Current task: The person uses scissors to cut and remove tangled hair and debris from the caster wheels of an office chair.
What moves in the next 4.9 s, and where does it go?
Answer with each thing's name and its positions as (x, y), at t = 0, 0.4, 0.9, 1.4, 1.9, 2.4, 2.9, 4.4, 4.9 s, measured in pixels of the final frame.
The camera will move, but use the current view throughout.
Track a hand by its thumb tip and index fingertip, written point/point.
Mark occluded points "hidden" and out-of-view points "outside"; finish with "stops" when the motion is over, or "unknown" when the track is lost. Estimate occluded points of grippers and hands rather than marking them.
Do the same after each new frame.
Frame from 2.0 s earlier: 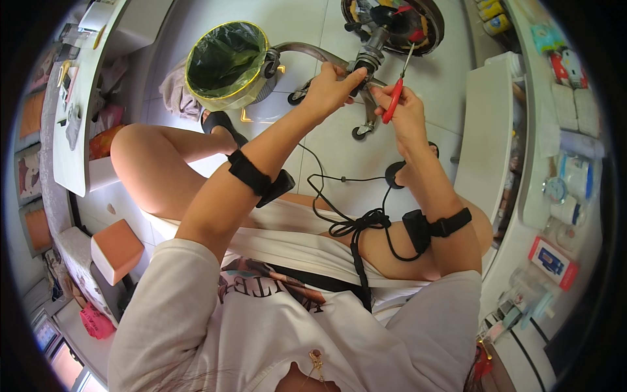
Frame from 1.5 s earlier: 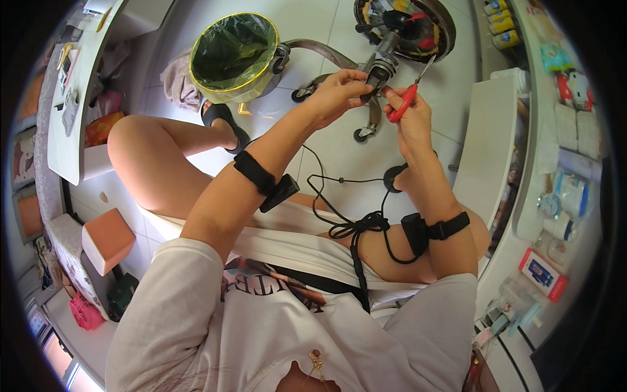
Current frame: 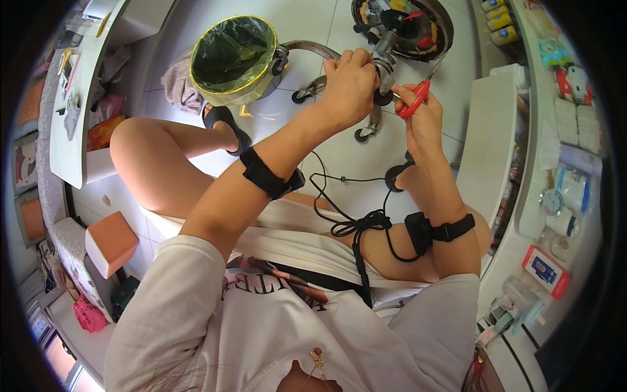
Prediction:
red-handled scissors: (423, 87) (416, 89) stops
left hand: (371, 83)/(371, 82) (372, 81)/(370, 81) (371, 81)/(370, 79) (372, 79)/(371, 77) (370, 73)/(368, 71) (366, 68)/(363, 67) (367, 70)/(367, 75) (224, 46)/(224, 47) (282, 41)/(285, 39)
right hand: (399, 88)/(405, 87) (391, 92)/(399, 90) (387, 97)/(393, 93) stops

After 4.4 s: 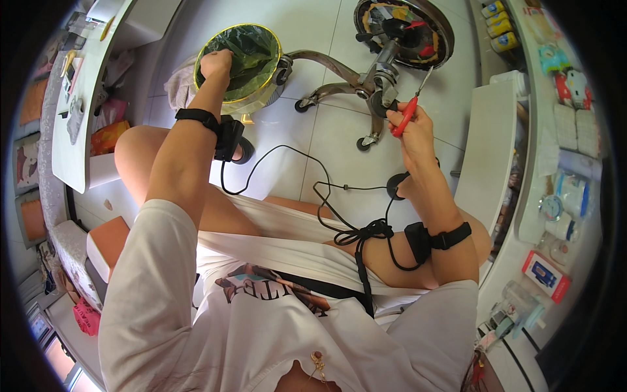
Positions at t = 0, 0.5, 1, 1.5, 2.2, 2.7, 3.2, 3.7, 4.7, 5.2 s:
red-handled scissors: (413, 101) (414, 99) (414, 95) (412, 94) (414, 93) (414, 92) (405, 89) (399, 86) (410, 94) (412, 94)
round swivel chair with caster wheels: (385, 59) (387, 59) (387, 59) (388, 58) (389, 58) (389, 59) (411, 67) (421, 71) (397, 55) (395, 55)
left hand: (225, 54)/(225, 55) (283, 50)/(286, 48) (364, 98)/(362, 88) (370, 88)/(377, 82) (368, 84)/(371, 80) (366, 74)/(368, 70) (369, 89)/(378, 82) (367, 84)/(372, 81) (367, 92)/(364, 73) (366, 93)/(360, 78)
right hand: (387, 111)/(395, 106) (387, 107)/(396, 103) (386, 100)/(401, 95) (384, 98)/(401, 94) (385, 96)/(400, 94) (385, 97)/(400, 94) (378, 99)/(401, 97) (376, 96)/(398, 95) (382, 100)/(395, 98) (385, 101)/(397, 98)

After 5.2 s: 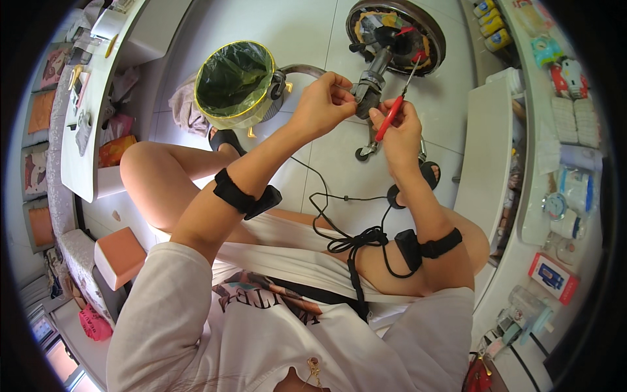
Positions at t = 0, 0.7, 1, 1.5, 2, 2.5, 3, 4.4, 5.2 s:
red-handled scissors: (399, 101) (400, 104) (401, 107) (398, 107) (404, 100) (390, 141) (394, 142) (380, 147) (419, 134)
left hand: (352, 103)/(347, 90) (357, 104)/(364, 102) (361, 106)/(366, 105) (365, 109)/(369, 105) (358, 101)/(367, 103) (361, 111)/(361, 99) stops
right hand: (371, 110)/(385, 107) (376, 111)/(384, 109) (377, 117)/(384, 110) (372, 118)/(384, 113) (385, 104)/(387, 108) (407, 126)/(383, 164) (414, 123)/(390, 163) (389, 134)/(373, 171) (430, 117)/(408, 149)

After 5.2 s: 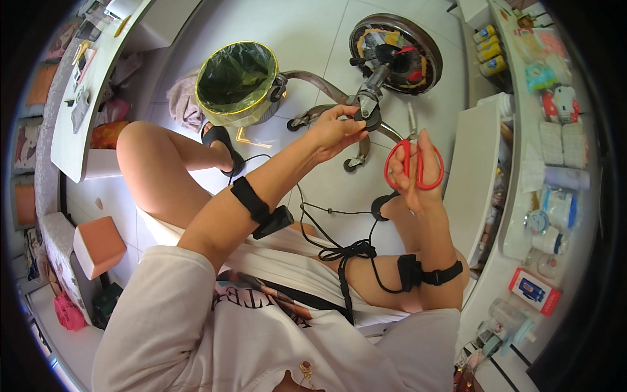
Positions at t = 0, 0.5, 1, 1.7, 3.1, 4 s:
red-handled scissors: (413, 145) (385, 155) (374, 155) (385, 150) (372, 153) (379, 155)
right hand: (425, 130)/(402, 158) (399, 139)/(378, 172) (387, 140)/(365, 172) (403, 135)/(382, 165) (378, 143)/(362, 172) (384, 149)/(372, 177)

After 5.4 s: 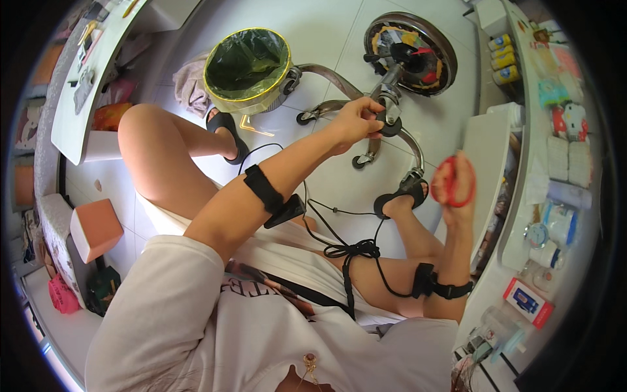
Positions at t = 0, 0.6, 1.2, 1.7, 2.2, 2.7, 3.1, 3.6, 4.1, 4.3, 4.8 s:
red-handled scissors: (455, 174) (414, 159) (414, 155) (413, 158) (421, 152) (414, 157) (397, 180) (423, 151) (411, 140) stops
round swivel chair with caster wheels: (390, 79) (395, 81) (393, 80) (391, 80) (392, 81) (382, 77) (373, 79) (373, 79) (379, 77) stops
right hand: (465, 153)/(451, 178) (409, 168)/(427, 164) (415, 166)/(427, 158) (411, 168)/(428, 166) (421, 159)/(435, 152) (413, 165)/(429, 165) (391, 186)/(408, 193) (404, 143)/(407, 149) (391, 133)/(399, 134) stops

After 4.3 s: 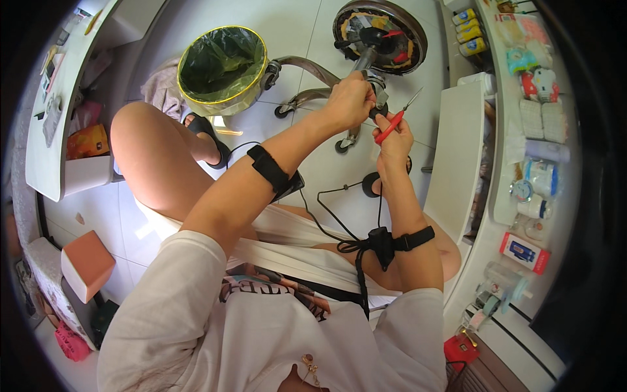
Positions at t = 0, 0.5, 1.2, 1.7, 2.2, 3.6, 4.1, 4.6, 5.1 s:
left hand: (370, 103)/(368, 100) (369, 101)/(366, 99) (369, 98)/(367, 97) (371, 95)/(369, 95) (371, 94)/(369, 93) (371, 92)/(369, 93) (369, 92)/(365, 93) (371, 91)/(368, 88) (370, 94)/(369, 86)
right hand: (378, 115)/(384, 115) (380, 114)/(387, 112) (392, 103)/(394, 106) (384, 110)/(387, 112) (381, 113)/(382, 119) (377, 111)/(384, 113) (381, 111)/(381, 114) (372, 113)/(378, 115) (390, 111)/(394, 113)

